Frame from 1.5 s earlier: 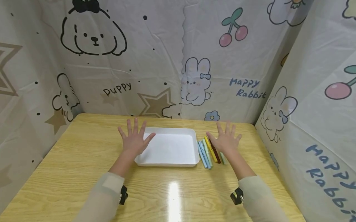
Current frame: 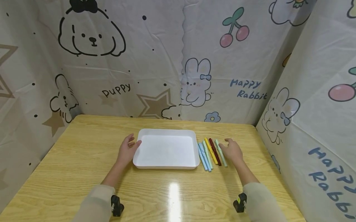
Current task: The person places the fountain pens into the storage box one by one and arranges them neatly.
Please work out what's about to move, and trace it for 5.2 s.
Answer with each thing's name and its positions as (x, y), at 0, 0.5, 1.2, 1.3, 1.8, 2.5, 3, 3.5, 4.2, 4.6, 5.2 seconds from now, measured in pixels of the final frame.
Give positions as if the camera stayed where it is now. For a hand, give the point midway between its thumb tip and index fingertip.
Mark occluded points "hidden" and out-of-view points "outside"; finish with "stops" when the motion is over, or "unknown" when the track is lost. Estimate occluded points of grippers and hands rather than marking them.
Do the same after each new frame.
light green fountain pen: (221, 153) (221, 153) (221, 153) (221, 153) (221, 154) (225, 150) (224, 148) (221, 147) (216, 146) (211, 145) (206, 146)
right hand: (221, 140) (220, 145) (218, 146) (218, 146) (219, 149) (221, 147) (220, 146) (217, 145) (211, 144) (206, 143) (201, 144)

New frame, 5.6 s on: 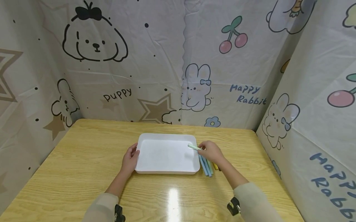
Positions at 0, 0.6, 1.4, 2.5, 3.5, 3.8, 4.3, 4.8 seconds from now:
light green fountain pen: (202, 150) (198, 152) (188, 154) (178, 160) (172, 163) (171, 164) stops
right hand: (197, 149) (192, 150) (183, 153) (173, 158) (167, 162) (166, 162) (166, 165) (165, 165)

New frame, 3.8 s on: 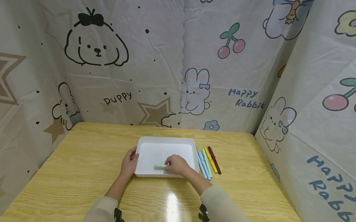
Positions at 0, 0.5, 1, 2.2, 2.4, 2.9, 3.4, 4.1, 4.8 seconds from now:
right hand: (166, 165) (165, 168) (165, 168) (164, 168) (164, 166) (167, 161) (172, 156) (183, 151) (193, 147)

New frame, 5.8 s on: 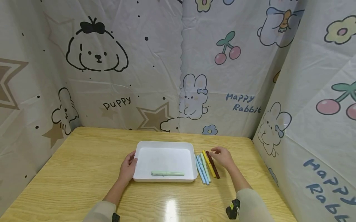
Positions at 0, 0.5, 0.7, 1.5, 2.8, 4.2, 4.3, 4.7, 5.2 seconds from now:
dark red fountain pen: (213, 165) (213, 165) (213, 165) (213, 165) (215, 164) (214, 158) (214, 158) (210, 156) (205, 155)
right hand: (209, 151) (213, 155) (213, 156) (211, 159) (212, 160) (211, 156) (211, 156) (207, 154) (202, 154)

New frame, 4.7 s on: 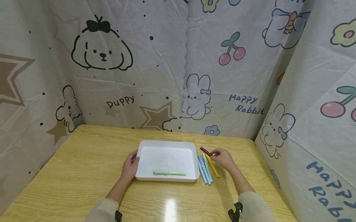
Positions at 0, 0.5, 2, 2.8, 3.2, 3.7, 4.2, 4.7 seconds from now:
dark red fountain pen: (213, 156) (208, 155) (191, 158) (185, 160) (183, 162) (176, 165) (173, 166) (172, 168)
right hand: (209, 155) (204, 154) (188, 157) (181, 159) (179, 160) (173, 163) (170, 165) (169, 167)

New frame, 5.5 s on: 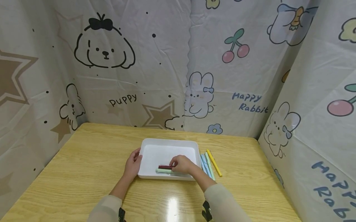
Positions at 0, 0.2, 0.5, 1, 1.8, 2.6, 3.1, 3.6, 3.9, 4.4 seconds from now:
right hand: (171, 166) (172, 167) (171, 168) (171, 167) (169, 167) (174, 160) (181, 155) (192, 150) (199, 149) (206, 151)

